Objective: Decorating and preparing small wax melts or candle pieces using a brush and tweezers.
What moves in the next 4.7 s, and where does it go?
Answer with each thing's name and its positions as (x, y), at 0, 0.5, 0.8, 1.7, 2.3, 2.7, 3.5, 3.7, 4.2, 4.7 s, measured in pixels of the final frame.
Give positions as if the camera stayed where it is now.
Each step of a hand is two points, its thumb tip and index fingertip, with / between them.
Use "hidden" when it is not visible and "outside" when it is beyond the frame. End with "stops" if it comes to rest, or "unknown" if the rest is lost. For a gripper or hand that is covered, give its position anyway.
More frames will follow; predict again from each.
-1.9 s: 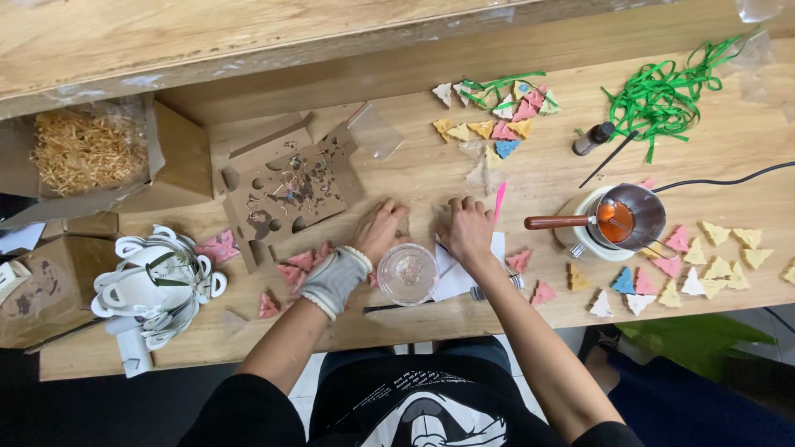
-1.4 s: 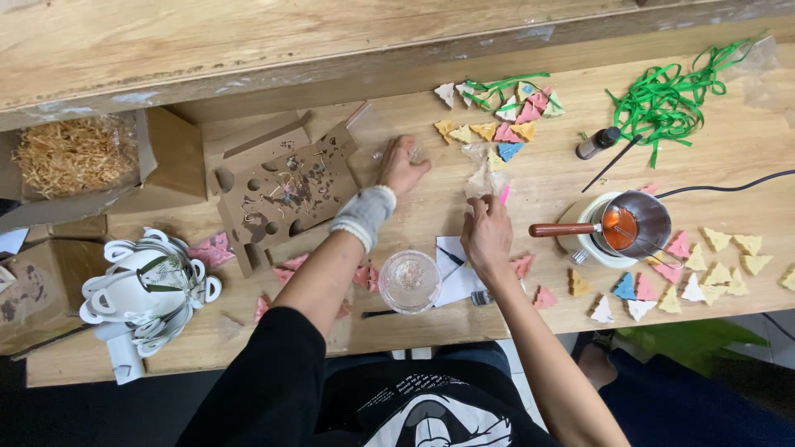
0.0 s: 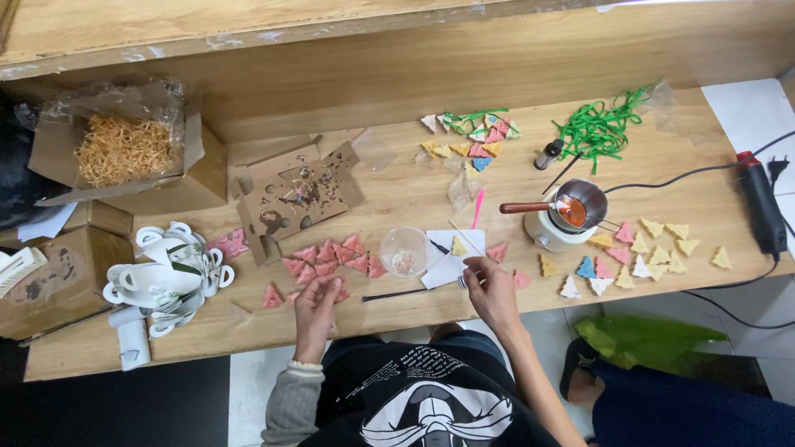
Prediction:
pink tree-shaped wax piece: (494, 134) (494, 134) (494, 134) (432, 205) (347, 277) (323, 315) (393, 275) stops
flat metal scraper blade: (465, 282) (465, 282) (465, 282) (465, 282) (465, 282) (474, 299) (435, 277) (409, 271) stops
left hand: (336, 284)/(339, 280) (324, 311)/(326, 304) (314, 372)/(316, 361) (360, 275)/(367, 264) (332, 280)/(339, 272) (302, 313)/(318, 299) (380, 268)/(389, 252) (385, 264)/(396, 253) (383, 254)/(397, 249) (390, 255)/(403, 253)
right hand: (468, 271)/(467, 262) (536, 140)/(528, 134) (478, 170)/(482, 152) (442, 204)/(435, 207) (474, 278)/(472, 273) (491, 297)/(480, 284) (449, 279)/(449, 274) (418, 268)/(424, 272) stops

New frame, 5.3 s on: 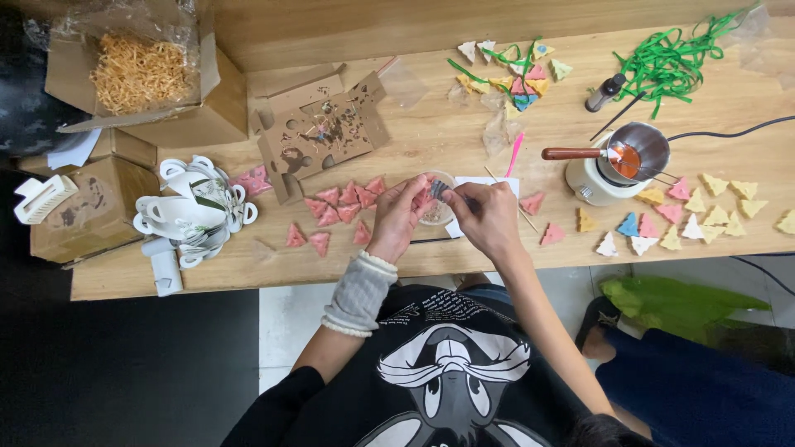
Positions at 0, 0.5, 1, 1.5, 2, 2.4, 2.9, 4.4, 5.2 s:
pink tree-shaped wax piece: (421, 197) (424, 194) (429, 195) (434, 189) (436, 189) (436, 188) (433, 187) (439, 185) (439, 184)
flat metal scraper blade: (440, 190) (436, 194) (442, 198) (445, 199) (449, 197) (445, 198) (444, 200) (445, 204) (450, 206)

